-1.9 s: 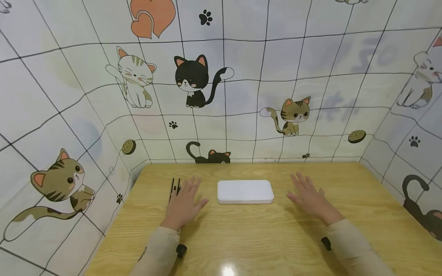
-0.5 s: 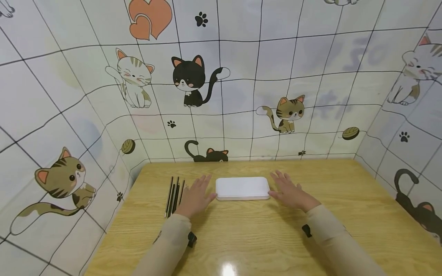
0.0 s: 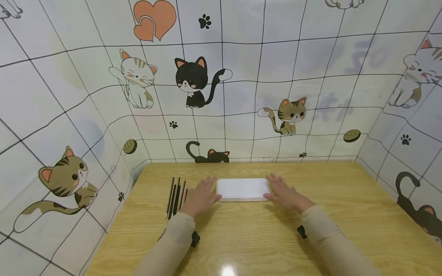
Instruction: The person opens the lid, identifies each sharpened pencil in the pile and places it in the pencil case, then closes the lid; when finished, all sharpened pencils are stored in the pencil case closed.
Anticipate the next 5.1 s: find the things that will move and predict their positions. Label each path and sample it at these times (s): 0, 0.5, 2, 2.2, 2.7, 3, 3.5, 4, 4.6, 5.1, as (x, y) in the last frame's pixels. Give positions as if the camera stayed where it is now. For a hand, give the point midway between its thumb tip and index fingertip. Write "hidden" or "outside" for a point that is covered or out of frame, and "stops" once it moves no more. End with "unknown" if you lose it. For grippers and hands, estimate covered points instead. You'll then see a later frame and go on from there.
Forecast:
left hand: (221, 186) (224, 187) (227, 195) stops
right hand: (268, 184) (264, 186) (264, 191) stops

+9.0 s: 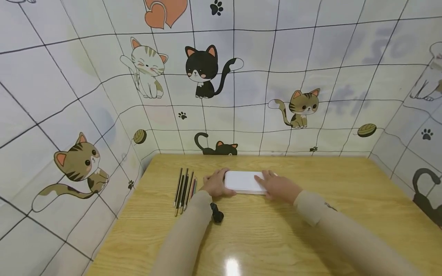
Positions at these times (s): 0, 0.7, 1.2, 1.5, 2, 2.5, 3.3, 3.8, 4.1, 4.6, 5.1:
white plastic pencil case: (248, 182) (249, 182) (248, 181) (249, 181) (249, 182) (250, 181) (251, 181) (251, 180) (252, 178) (252, 175) (253, 174)
right hand: (263, 185) (262, 183) (262, 178) (263, 181) (267, 185) (267, 185) (269, 176) (272, 167) (274, 160) (272, 153) (272, 153)

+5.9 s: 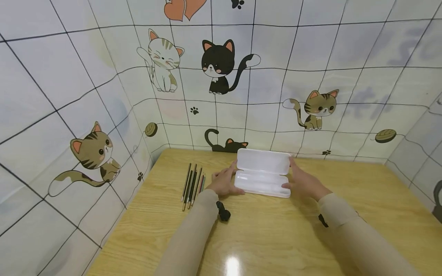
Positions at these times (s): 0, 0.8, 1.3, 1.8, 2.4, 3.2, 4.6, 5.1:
left hand: (244, 176) (244, 176) (244, 176) (244, 177) (236, 171) (211, 176) (214, 188) (215, 189)
right hand: (289, 170) (289, 176) (290, 177) stops

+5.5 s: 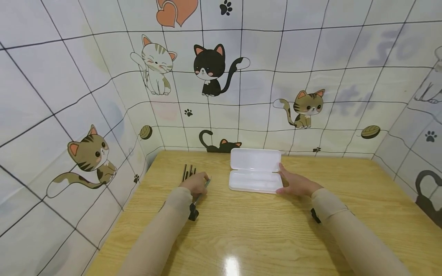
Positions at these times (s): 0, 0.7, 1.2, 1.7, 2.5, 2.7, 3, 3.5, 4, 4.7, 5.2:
teal sharpened pencil: (203, 190) (204, 187) (205, 184) (207, 182) (212, 180) (214, 179) (217, 177) (220, 176) (222, 175) (226, 173) (229, 171)
left hand: (211, 187) (212, 179) (212, 176) (214, 174) (219, 172) (221, 172) (224, 170) (226, 168) (228, 167) (233, 166) (235, 164)

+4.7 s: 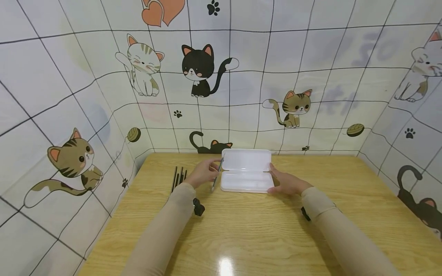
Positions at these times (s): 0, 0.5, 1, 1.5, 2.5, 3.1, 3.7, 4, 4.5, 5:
teal sharpened pencil: (218, 174) (220, 172) (224, 169) (225, 167) (225, 166) (227, 167) (232, 167) (235, 166) (240, 170) (245, 180)
left hand: (224, 166) (226, 164) (229, 163) (230, 161) (230, 160) (232, 162) (237, 166) (239, 168) (241, 173) (238, 170)

